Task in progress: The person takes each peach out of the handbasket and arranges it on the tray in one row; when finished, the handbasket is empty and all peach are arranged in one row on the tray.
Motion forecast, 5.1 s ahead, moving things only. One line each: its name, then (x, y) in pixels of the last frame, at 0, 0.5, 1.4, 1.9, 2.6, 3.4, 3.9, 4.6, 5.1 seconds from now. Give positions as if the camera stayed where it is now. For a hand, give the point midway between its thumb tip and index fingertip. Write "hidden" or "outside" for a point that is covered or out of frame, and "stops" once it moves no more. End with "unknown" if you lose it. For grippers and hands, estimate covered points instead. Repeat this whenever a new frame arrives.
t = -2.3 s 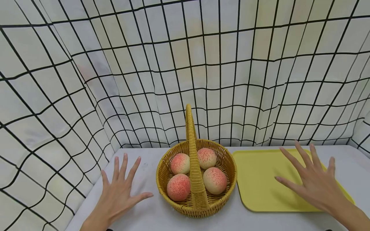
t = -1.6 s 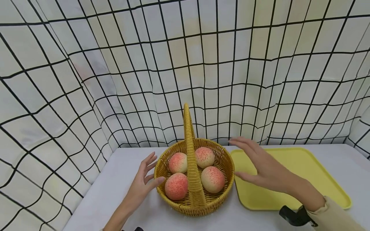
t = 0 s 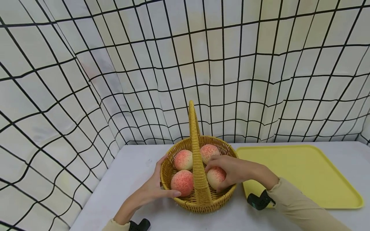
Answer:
pink and cream peach: (217, 178) (219, 172) (253, 141) (248, 159) stops
right hand: (203, 182) (204, 176) (239, 140) (234, 159) (234, 160) (234, 159) (235, 158) (213, 143) (196, 151)

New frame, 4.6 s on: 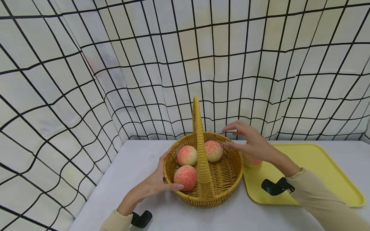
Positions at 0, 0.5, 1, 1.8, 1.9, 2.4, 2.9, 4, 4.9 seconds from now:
red-speckled cream peach: (213, 151) (213, 151) (213, 160) (229, 154) (239, 152) (279, 153) (278, 158) stops
right hand: (217, 139) (200, 147) (200, 159) (215, 157) (225, 154) (263, 154) (263, 157) (261, 154) (192, 165)

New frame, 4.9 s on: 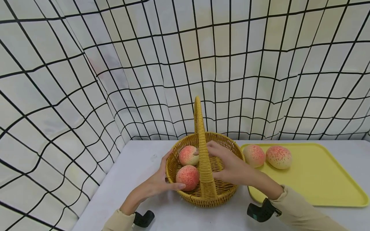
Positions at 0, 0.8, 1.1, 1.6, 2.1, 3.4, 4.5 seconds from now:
mostly red peach: (187, 178) (187, 179) (187, 179) (188, 179) (194, 182) (310, 151) (306, 159)
right hand: (194, 164) (176, 180) (176, 181) (177, 182) (182, 183) (296, 149) (290, 155)

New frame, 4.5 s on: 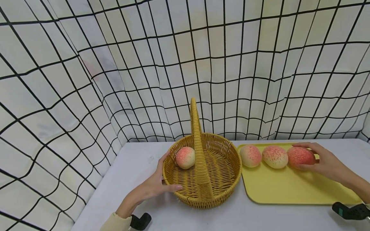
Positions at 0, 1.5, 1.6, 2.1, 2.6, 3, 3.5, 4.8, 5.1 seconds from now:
pink and cream peach: (186, 157) (186, 157) (186, 157) (186, 157) (186, 158) (186, 160) (188, 163) (304, 154) (335, 149)
right hand: (285, 155) (257, 131) (237, 131) (181, 147) (176, 156) (174, 161) (177, 166) (289, 154) (314, 148)

